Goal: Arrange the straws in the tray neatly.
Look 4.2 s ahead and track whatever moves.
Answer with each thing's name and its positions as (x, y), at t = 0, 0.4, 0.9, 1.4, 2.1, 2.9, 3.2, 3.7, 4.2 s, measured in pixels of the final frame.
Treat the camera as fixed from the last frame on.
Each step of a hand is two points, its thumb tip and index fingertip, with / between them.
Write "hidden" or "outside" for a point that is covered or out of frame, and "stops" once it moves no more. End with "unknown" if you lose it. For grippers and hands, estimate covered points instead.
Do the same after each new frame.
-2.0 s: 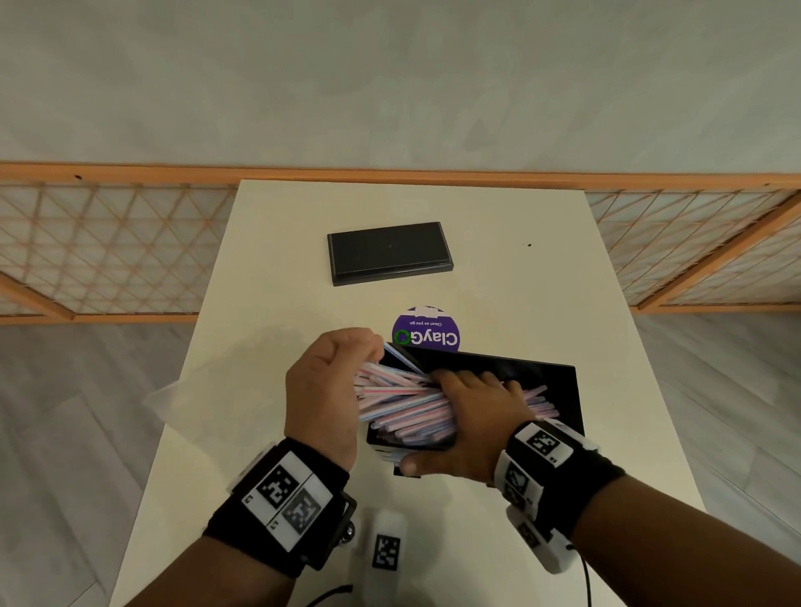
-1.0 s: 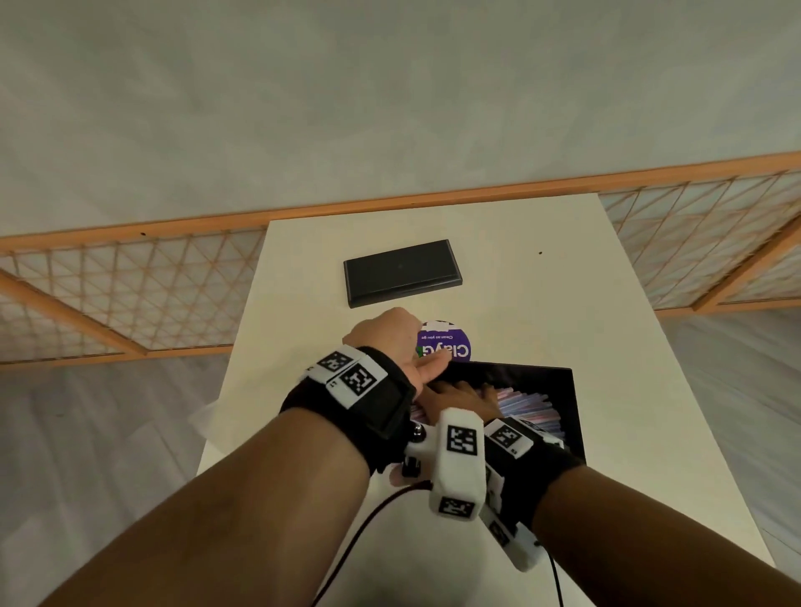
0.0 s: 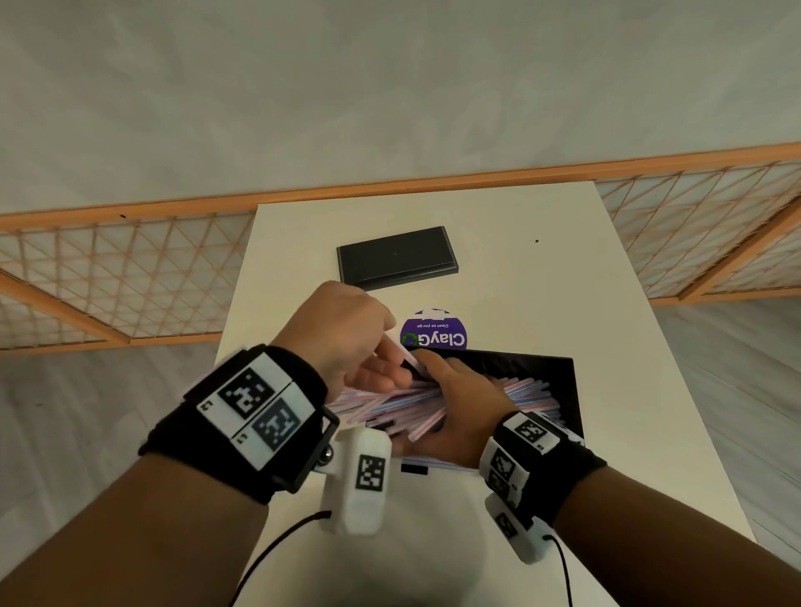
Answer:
bunch of pink and blue striped straws: (438, 404) (438, 398) (449, 397) (438, 403) (453, 400) (451, 401) (455, 402) (453, 402) (460, 402)
left hand: (387, 321)/(393, 328) (297, 275)/(284, 309) (387, 355)/(366, 366) (375, 330)/(376, 343) (353, 342)/(368, 347) (399, 369)/(384, 369) (391, 368)/(384, 364) (361, 380)/(368, 358) (397, 371)/(385, 364)
right hand: (390, 444)/(407, 355) (360, 445)/(379, 382) (355, 396)/(378, 363) (417, 458)/(435, 361) (368, 441)/(415, 375) (389, 437)/(408, 383) (399, 429)/(415, 377) (382, 421)/(392, 373) (386, 424)/(389, 374)

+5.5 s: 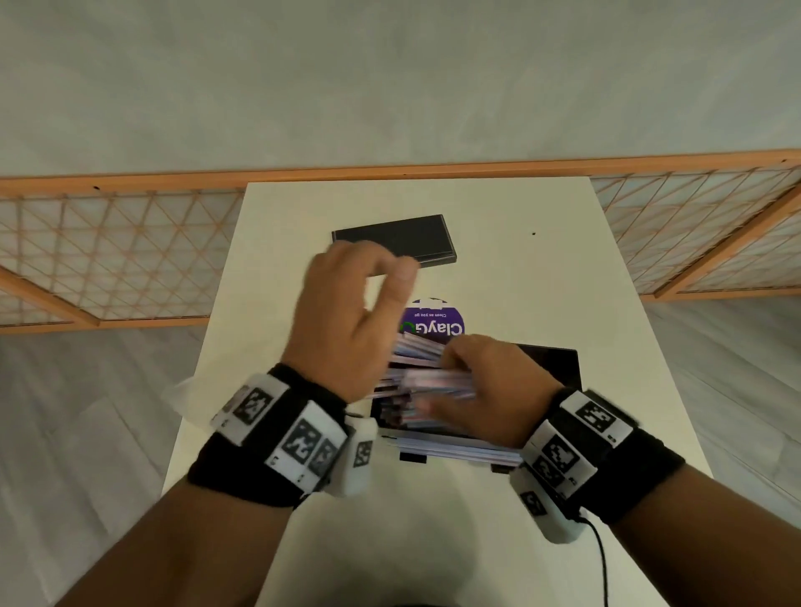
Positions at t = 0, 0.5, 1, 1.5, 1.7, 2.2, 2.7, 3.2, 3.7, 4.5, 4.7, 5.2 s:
bunch of pink and blue striped straws: (446, 388) (454, 392) (457, 390) (454, 391) (449, 392) (453, 395) (462, 394) (463, 398) (464, 396) (468, 401) (469, 403) (483, 402)
left hand: (403, 266)/(402, 284) (371, 316)/(373, 351) (367, 311)/(367, 353) (403, 313)/(390, 326) (427, 287)/(411, 303) (388, 327)/(372, 328) (406, 339)/(371, 318) (423, 310)/(419, 327) (411, 328)/(391, 301) (467, 332)/(456, 345) (451, 334)/(449, 345) (460, 335)/(461, 343)
right hand: (415, 403)/(445, 383) (412, 437)/(435, 373) (390, 436)/(430, 376) (414, 408)/(442, 356) (433, 355)/(439, 337) (441, 436)/(464, 383) (417, 411)/(464, 377) (448, 379)/(458, 345) (453, 432)/(480, 371) (446, 442)/(467, 380) (452, 443)/(468, 379) (474, 444)/(486, 377)

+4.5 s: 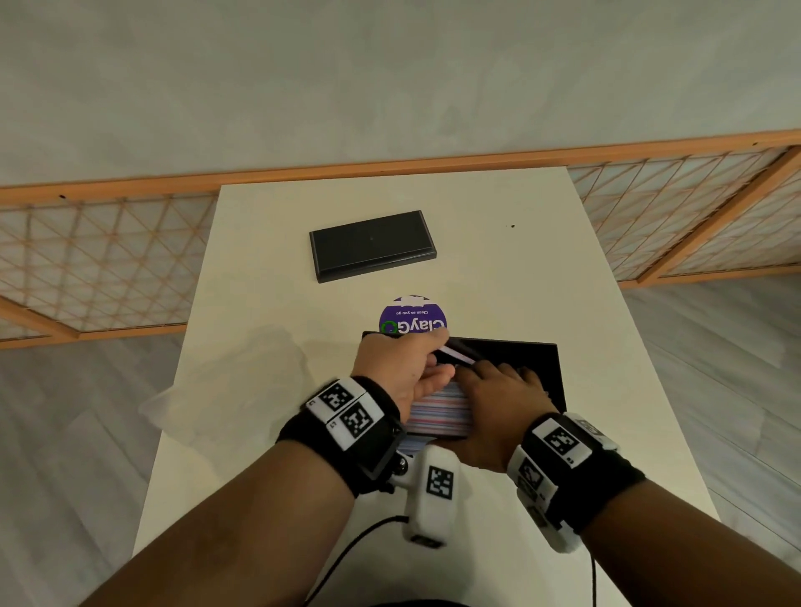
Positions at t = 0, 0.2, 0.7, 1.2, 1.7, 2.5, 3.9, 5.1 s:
bunch of pink and blue striped straws: (448, 400) (449, 402) (462, 401) (447, 396) (450, 401) (471, 396) (474, 395) (448, 412)
black rectangular tray: (461, 386) (461, 386) (461, 386) (461, 386) (460, 388) (464, 385) (464, 384) (450, 402)
left hand: (444, 331)/(435, 344) (429, 333)/(428, 344) (437, 335)/(439, 342) (410, 346)/(387, 345) (458, 445)/(447, 371) (447, 363)/(438, 331) (442, 358)/(440, 332) (452, 467)/(437, 381)
right hand: (426, 444)/(448, 378) (432, 444)/(449, 378) (453, 445)/(465, 375) (432, 442)/(462, 383) (436, 472)/(440, 373) (460, 494)/(458, 428) (458, 480)/(460, 489) (438, 472)/(449, 379)

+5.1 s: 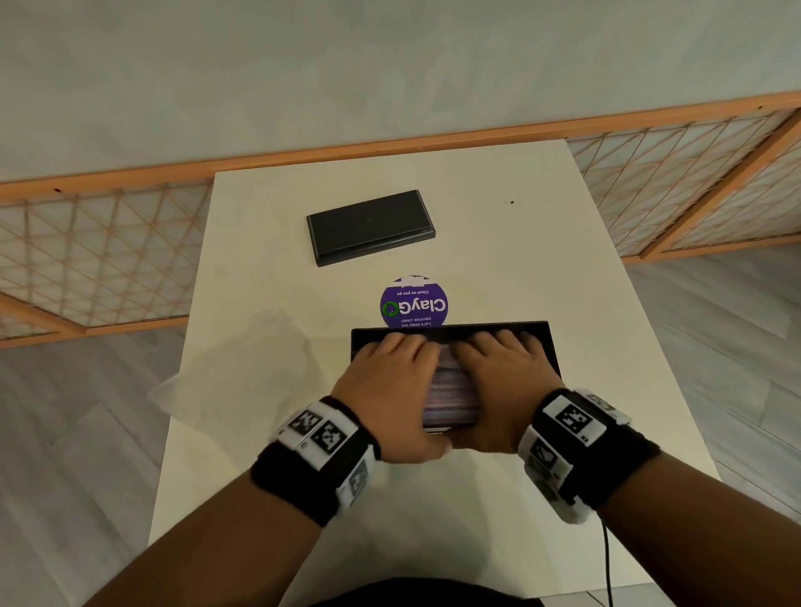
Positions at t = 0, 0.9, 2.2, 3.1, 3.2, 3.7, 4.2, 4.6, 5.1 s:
black rectangular tray: (452, 377) (455, 382) (458, 394) (457, 394) (457, 393) (458, 394) (453, 394) stops
left hand: (455, 438)/(439, 356) (448, 440)/(443, 372) (455, 450)/(438, 390) (454, 446)/(437, 383) (454, 446)/(436, 387) (448, 445)/(436, 384) (437, 441)/(420, 392) (445, 454)/(438, 396) (441, 454)/(434, 390)
right hand: (442, 444)/(451, 354) (442, 453)/(449, 372) (451, 452)/(452, 389) (449, 453)/(451, 386) (448, 453)/(450, 389) (453, 453)/(456, 399) (463, 448)/(468, 391) (455, 457)/(441, 399) (457, 453)/(442, 383)

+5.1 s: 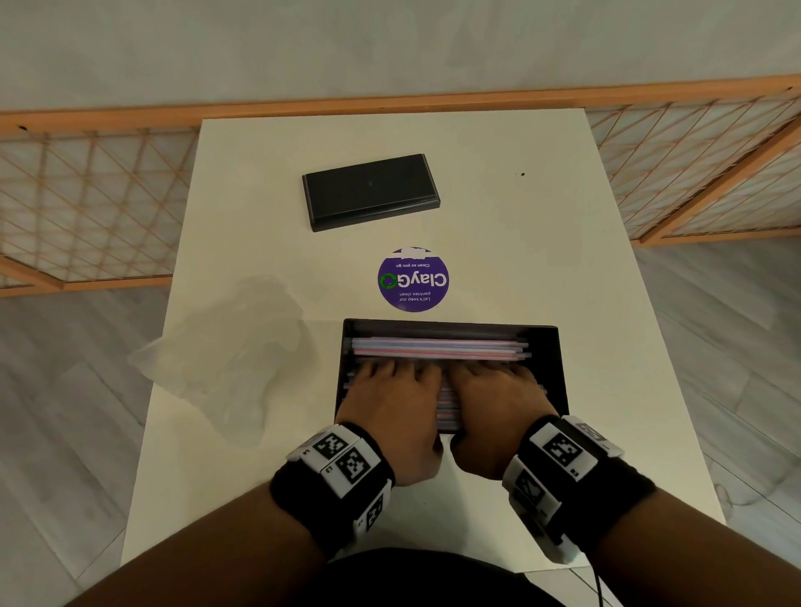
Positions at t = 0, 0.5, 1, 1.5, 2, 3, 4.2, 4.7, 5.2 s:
left hand: (437, 435)/(432, 369) (436, 441)/(433, 365) (435, 437)/(435, 365) (435, 436)/(429, 357) (430, 426)/(426, 361) (429, 434)/(429, 375) (426, 434)/(425, 388) (424, 434)/(434, 372) (422, 431)/(421, 394)
right hand: (455, 435)/(442, 362) (456, 437)/(447, 372) (455, 438)/(440, 367) (458, 438)/(442, 369) (460, 432)/(449, 361) (458, 438)/(447, 386) (459, 440)/(446, 396) (460, 440)/(440, 380) (462, 436)/(452, 399)

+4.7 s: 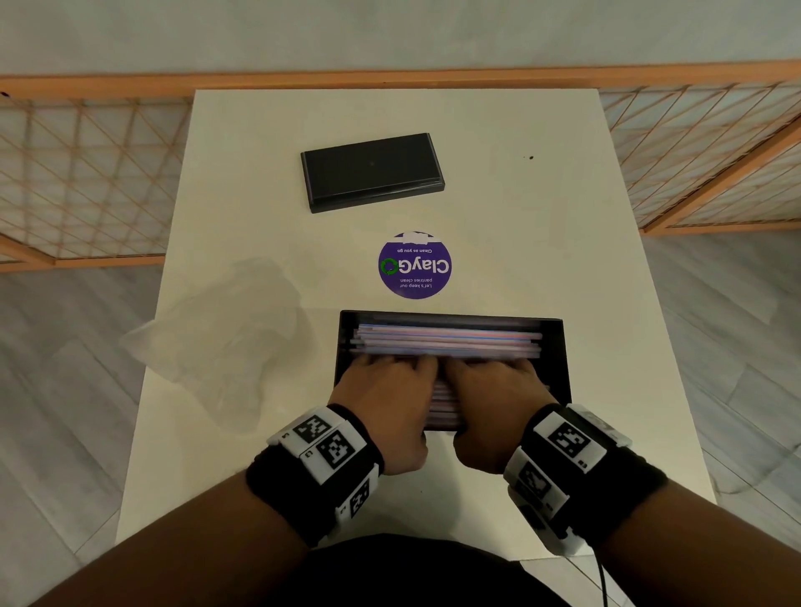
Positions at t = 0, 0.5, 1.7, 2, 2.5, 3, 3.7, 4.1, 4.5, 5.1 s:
left hand: (423, 425)/(435, 362) (422, 423)/(421, 384) (436, 428)/(429, 380) (434, 428)/(426, 381) (431, 424)/(420, 387) (430, 427)/(421, 391) (431, 426)/(422, 394) (430, 428)/(420, 399) (437, 425)/(444, 381) (419, 426)/(413, 392)
right hand: (461, 432)/(442, 371) (462, 428)/(453, 390) (464, 434)/(459, 398) (465, 434)/(450, 395) (460, 435)/(452, 402) (456, 438)/(447, 398) (458, 429)/(447, 386) (459, 428)/(451, 406) (454, 436)/(439, 406) (460, 432)/(449, 402)

